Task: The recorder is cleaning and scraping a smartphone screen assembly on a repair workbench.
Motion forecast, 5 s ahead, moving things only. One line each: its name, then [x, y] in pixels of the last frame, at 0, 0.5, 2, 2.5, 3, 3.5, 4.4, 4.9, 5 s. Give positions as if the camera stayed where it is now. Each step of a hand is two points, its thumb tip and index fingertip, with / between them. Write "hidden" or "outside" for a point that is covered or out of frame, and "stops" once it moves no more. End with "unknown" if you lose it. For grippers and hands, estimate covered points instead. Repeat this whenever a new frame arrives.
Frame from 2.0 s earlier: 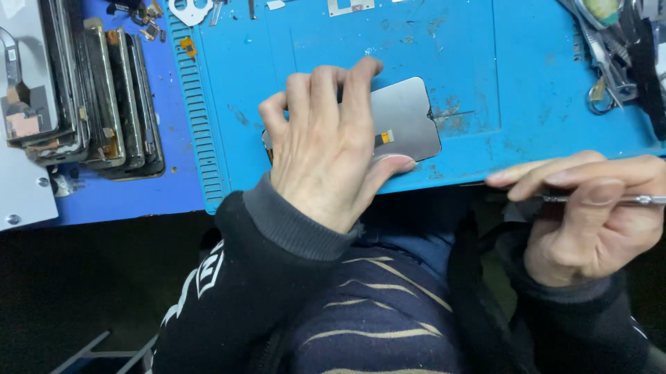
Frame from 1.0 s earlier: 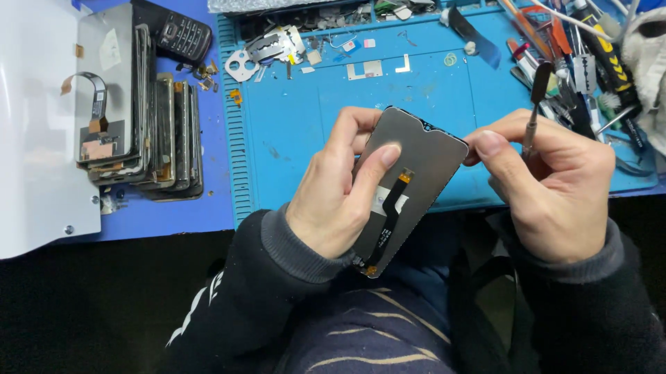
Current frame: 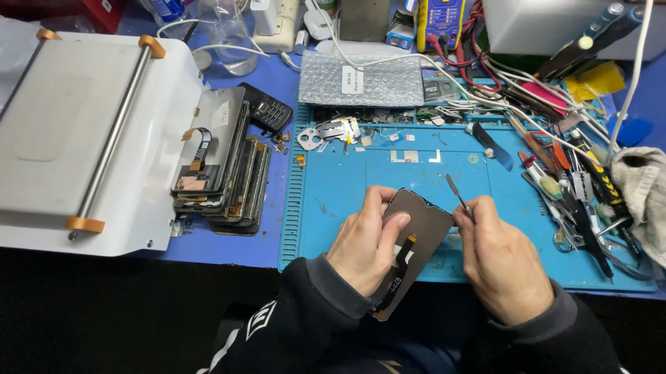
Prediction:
gray smartphone screen assembly: [407, 251] [403, 252] [418, 260] [405, 265] [405, 269] stops
metal scraping spatula: [469, 212] [480, 228] [521, 273] [587, 315] [561, 288] [542, 316] [527, 323] [526, 331] [527, 330]
left hand: [403, 217]/[394, 200] [397, 217]/[388, 198] [440, 304]/[422, 218] [418, 306]/[413, 238] [419, 307]/[412, 242] [457, 347]/[455, 263] [434, 285]/[445, 256] stops
right hand: [457, 219]/[466, 216] [467, 229]/[477, 225] [488, 268]/[481, 263] [612, 291]/[579, 283] [523, 280]/[538, 280] [488, 279]/[511, 282] [477, 285]/[493, 285] stops

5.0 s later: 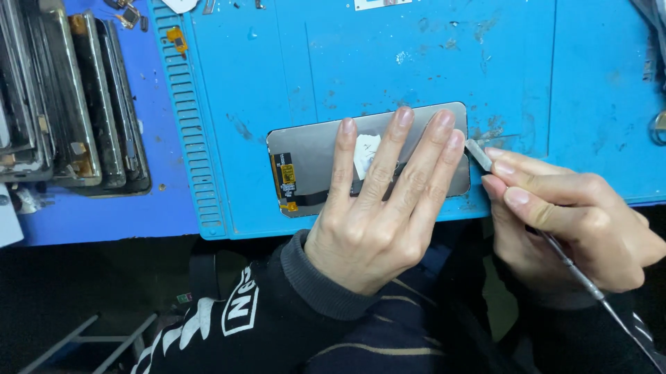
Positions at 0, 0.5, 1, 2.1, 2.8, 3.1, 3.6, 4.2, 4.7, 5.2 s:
metal scraping spatula: [562, 255] [552, 259] [551, 268] [549, 266] [550, 275] [544, 267] [547, 281] [584, 264] [599, 221] [601, 221]
right hand: [487, 175]/[516, 185] [479, 173]/[506, 188] [478, 176]/[504, 193] [483, 180]/[499, 185] [481, 187]/[487, 184] [483, 182]/[487, 183] [487, 194]/[493, 187] [500, 186]/[518, 184] [503, 162]/[543, 188] [509, 166]/[551, 191]

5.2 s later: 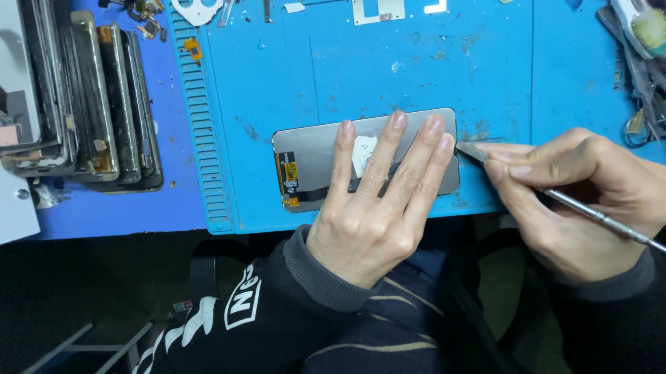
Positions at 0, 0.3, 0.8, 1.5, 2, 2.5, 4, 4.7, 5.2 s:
metal scraping spatula: [578, 206] [580, 205] [591, 142] [579, 167] [584, 170] [580, 171] [581, 171] stops
right hand: [496, 159]/[533, 180] [498, 157]/[535, 180] [495, 128]/[527, 126] [492, 132]/[534, 145] [496, 137]/[536, 151] [493, 141]/[531, 155] [495, 137]/[533, 154] [497, 145]/[533, 159] [494, 143]/[532, 159]

